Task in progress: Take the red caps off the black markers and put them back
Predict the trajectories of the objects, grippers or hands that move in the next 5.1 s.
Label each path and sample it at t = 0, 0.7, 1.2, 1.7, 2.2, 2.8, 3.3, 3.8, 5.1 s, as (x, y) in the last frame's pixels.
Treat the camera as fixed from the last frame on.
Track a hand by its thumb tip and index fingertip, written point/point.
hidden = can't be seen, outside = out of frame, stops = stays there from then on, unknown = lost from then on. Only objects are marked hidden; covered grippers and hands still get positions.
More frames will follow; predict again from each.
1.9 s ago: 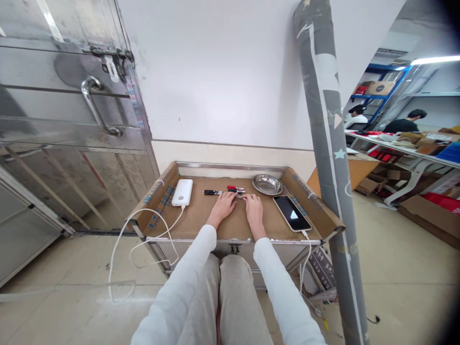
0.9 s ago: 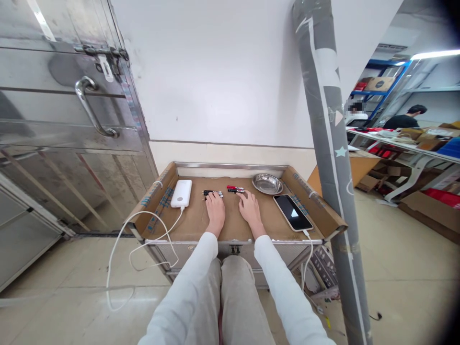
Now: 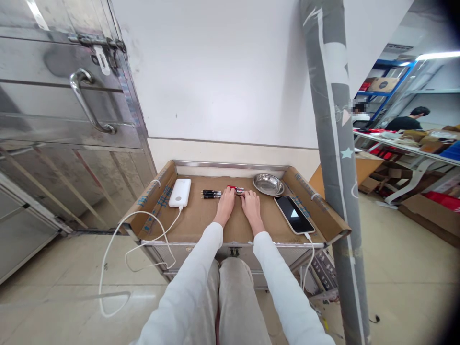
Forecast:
black marker: (238, 193) (238, 192) (239, 200) (234, 199) (216, 199) (209, 200) stops
left hand: (234, 194)/(236, 194) (234, 195)/(239, 192) (236, 203)/(235, 202) (230, 201)/(231, 199) (217, 203)/(218, 199) (223, 202)/(227, 197) (231, 198)/(236, 198) (232, 195)/(237, 197) (235, 192)/(238, 191)
right hand: (244, 197)/(243, 196) (242, 197)/(241, 196) (247, 197)/(245, 197) (245, 199)/(243, 199) (238, 201)/(235, 189) (237, 195)/(233, 191) (242, 195)/(240, 194) stops

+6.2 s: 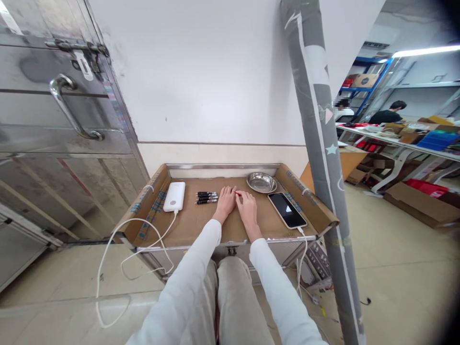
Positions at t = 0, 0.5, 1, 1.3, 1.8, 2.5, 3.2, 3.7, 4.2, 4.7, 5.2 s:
red-capped marker: (236, 192) (231, 194) (230, 194) (226, 195) (205, 204) (206, 205) (208, 203) (223, 199) (228, 190) (226, 189) (229, 193)
left hand: (234, 196)/(237, 189) (225, 199)/(227, 196) (225, 200)/(227, 195) (224, 201)/(226, 197) (214, 206)/(217, 201) (225, 210)/(229, 210) (206, 207)/(205, 202) (222, 201)/(222, 201) (227, 183)/(227, 182) (221, 184)/(223, 184) (231, 200)/(238, 196)
right hand: (238, 195)/(236, 194) (238, 197)/(236, 194) (237, 198)/(234, 195) (233, 203)/(228, 193) (234, 208)/(231, 201) (236, 207)/(232, 203) (236, 205)/(232, 203) (231, 191)/(228, 193) (234, 194)/(230, 193) (238, 200)/(232, 196) (239, 200)/(235, 199)

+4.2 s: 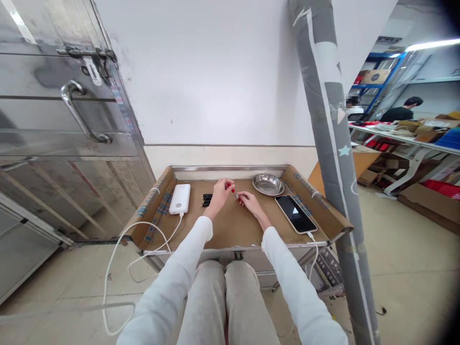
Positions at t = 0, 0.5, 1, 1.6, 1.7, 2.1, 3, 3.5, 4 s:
black marker: (207, 205) (207, 205) (207, 205) (207, 205) (207, 205) (207, 205) (230, 208) (235, 197) (236, 199)
left hand: (233, 186)/(233, 184) (227, 187)/(229, 186) (237, 202)/(245, 198) (236, 202)/(238, 201) (236, 201)/(238, 201) (233, 198)/(234, 200) (226, 209)/(227, 207) (232, 195)/(230, 191) (230, 200)/(231, 199)
right hand: (241, 196)/(236, 195) (245, 202)/(238, 199) (245, 202)/(242, 201) (245, 200)/(243, 200) (245, 199)/(242, 199) (245, 200)/(242, 199) (241, 207)/(234, 202) (241, 204)/(237, 201) (244, 202)/(239, 200)

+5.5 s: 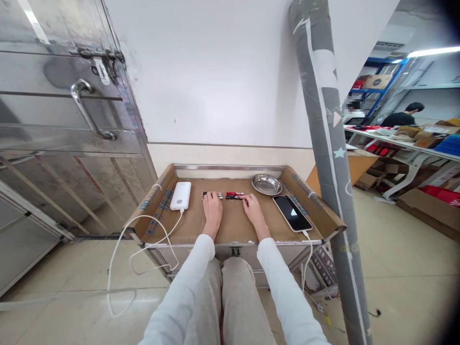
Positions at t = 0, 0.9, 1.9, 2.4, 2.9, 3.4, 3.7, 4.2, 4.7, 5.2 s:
black marker: (211, 196) (211, 196) (211, 196) (211, 196) (211, 196) (214, 196) (218, 196) (236, 198) (231, 196) (231, 197)
black marker: (214, 197) (234, 198) stops
left hand: (218, 198)/(219, 196) (235, 199)/(234, 196) (230, 204)/(231, 203) (230, 201)/(233, 200) (230, 201)/(232, 201) (212, 198)/(212, 196) (220, 199)/(218, 197) (236, 200)/(236, 191) (226, 195)/(227, 190) (224, 197)/(226, 193)

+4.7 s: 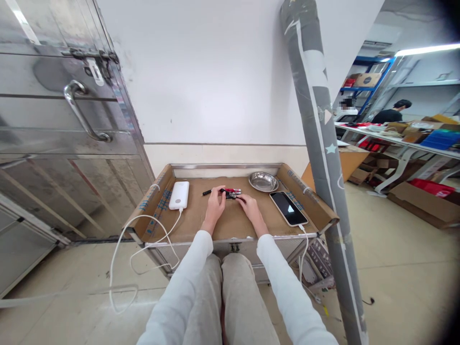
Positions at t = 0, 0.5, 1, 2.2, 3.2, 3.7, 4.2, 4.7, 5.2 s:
black marker: (209, 192) (209, 192) (209, 192) (209, 192) (211, 192) (228, 193) stops
left hand: (224, 193)/(225, 188) (223, 195)/(224, 191) (222, 195)/(224, 192) (233, 208)/(234, 208) (209, 196)/(209, 195) (226, 197)/(226, 192) (223, 195)/(222, 192) (219, 194)/(218, 190) (218, 194)/(218, 191)

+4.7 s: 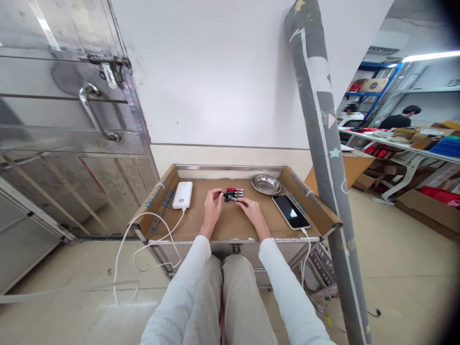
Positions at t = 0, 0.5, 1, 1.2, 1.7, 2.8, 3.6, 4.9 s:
black marker: (229, 196) (230, 196) (234, 202) (233, 202) (234, 201) stops
left hand: (221, 195)/(220, 191) (221, 195)/(221, 192) (229, 205)/(231, 205) (228, 205)/(233, 203) (229, 204)/(231, 204) (215, 202)/(217, 198) (231, 204)/(232, 205) (238, 207)/(238, 205)
right hand: (238, 203)/(235, 202) (239, 202)/(237, 201) (238, 203)/(235, 202) (236, 205)/(233, 205) (240, 203)/(236, 201) (249, 203)/(247, 200) (241, 204)/(239, 205) (246, 197)/(243, 195)

